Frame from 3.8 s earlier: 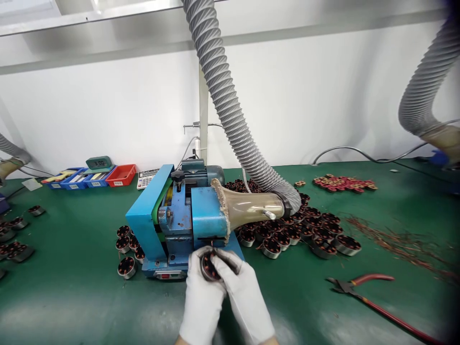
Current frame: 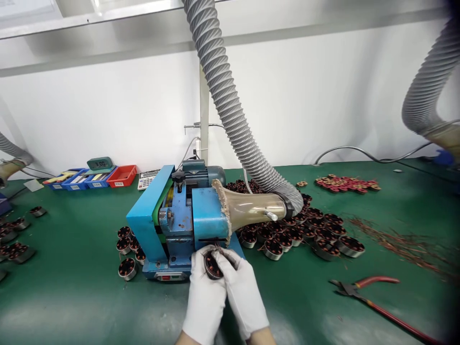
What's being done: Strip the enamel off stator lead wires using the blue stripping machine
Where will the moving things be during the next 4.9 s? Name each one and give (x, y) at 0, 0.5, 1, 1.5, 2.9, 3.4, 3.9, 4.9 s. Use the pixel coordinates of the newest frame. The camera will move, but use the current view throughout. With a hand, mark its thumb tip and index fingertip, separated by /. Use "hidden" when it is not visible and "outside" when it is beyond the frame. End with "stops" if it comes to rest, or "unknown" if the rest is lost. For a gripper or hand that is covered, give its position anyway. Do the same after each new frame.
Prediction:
round stator with copper windings: (213, 265) (214, 318) (218, 325) (211, 274) (190, 337) (50, 304) hidden hidden
round stator with copper windings: (127, 268) (127, 268) (127, 268) (127, 268) (127, 268) (127, 268) (138, 294) outside
left hand: (226, 269)/(214, 252) (225, 316)/(216, 288) (226, 325)/(218, 294) (223, 275)/(209, 256) outside/(185, 310) (60, 309)/(19, 314) (130, 309)/(140, 293) outside/(217, 322)
right hand: (213, 253)/(209, 253) (221, 280)/(222, 276) (222, 268)/(222, 267) (211, 260)/(208, 255) outside unknown

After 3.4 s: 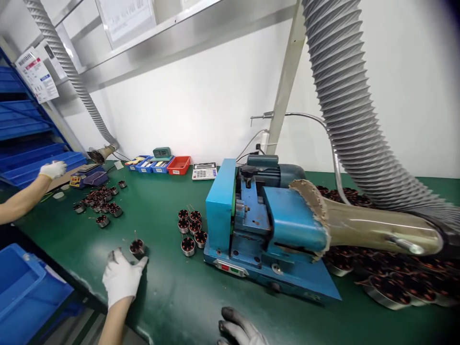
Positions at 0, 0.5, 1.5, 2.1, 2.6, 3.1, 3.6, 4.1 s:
round stator with copper windings: (188, 246) (200, 269) outside (328, 334) (300, 292) (295, 264) (294, 270) (299, 264)
left hand: (144, 256)/(122, 248) (194, 278)/(201, 269) outside/(309, 337) outside/(330, 306) (308, 304)/(296, 270) (308, 273)/(295, 250) (312, 284)/(291, 256) (319, 274)/(297, 248)

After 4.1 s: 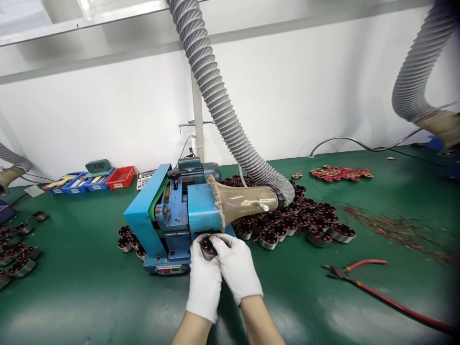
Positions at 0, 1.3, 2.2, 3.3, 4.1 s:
round stator with copper windings: (209, 248) (208, 321) (206, 257) (210, 305) (209, 253)
left hand: (221, 251)/(208, 235) (229, 327)/(207, 284) (218, 261)/(206, 243) (219, 312)/(210, 277) (218, 254)/(207, 238)
right hand: (212, 237)/(205, 239) (253, 273)/(244, 264) (210, 246)/(204, 245) (204, 276)/(205, 272) (211, 239)/(206, 239)

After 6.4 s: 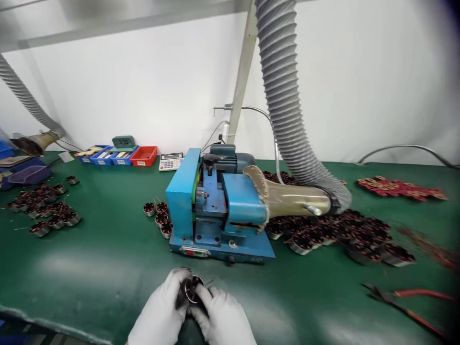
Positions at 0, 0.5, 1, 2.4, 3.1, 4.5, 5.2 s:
round stator with copper windings: (193, 289) (234, 297) (249, 295) (244, 294) (243, 269) (252, 283) (247, 270)
left hand: (181, 303)/(191, 276) (244, 317)/(232, 274) (255, 299)/(251, 269) (252, 292)/(242, 265) (250, 272)/(240, 246) (267, 295)/(246, 258) (260, 277)/(250, 249)
right hand: (198, 308)/(194, 290) (247, 288)/(242, 267) (293, 267)/(287, 262) (290, 244)/(293, 272) (253, 248)/(249, 243) (284, 277)/(264, 263) (260, 256)/(256, 247)

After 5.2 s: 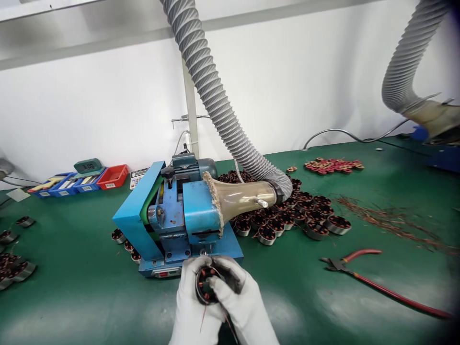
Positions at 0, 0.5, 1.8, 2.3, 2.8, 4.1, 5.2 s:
round stator with copper windings: (208, 285) (206, 252) (118, 323) hidden hidden hidden hidden
round stator with copper windings: (118, 236) (118, 236) (118, 236) (100, 251) (132, 326) hidden (208, 266)
left hand: (220, 288)/(209, 261) (217, 253)/(206, 237) (128, 327)/(123, 303) (113, 262)/(111, 243) outside/(132, 317) unknown
right hand: (212, 268)/(211, 259) (207, 240)/(203, 239) unknown

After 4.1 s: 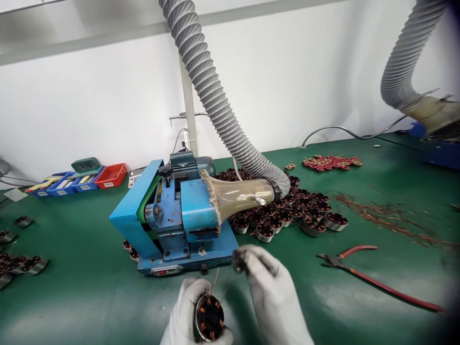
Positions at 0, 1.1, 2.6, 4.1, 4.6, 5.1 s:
round stator with copper windings: hidden (205, 264) (207, 252) (211, 306) (203, 273) (206, 251)
right hand: (239, 257)/(235, 259) (209, 251)/(199, 251) (207, 239)/(202, 236) (208, 276)/(206, 267) (204, 261)/(203, 256) (207, 238)/(203, 238)

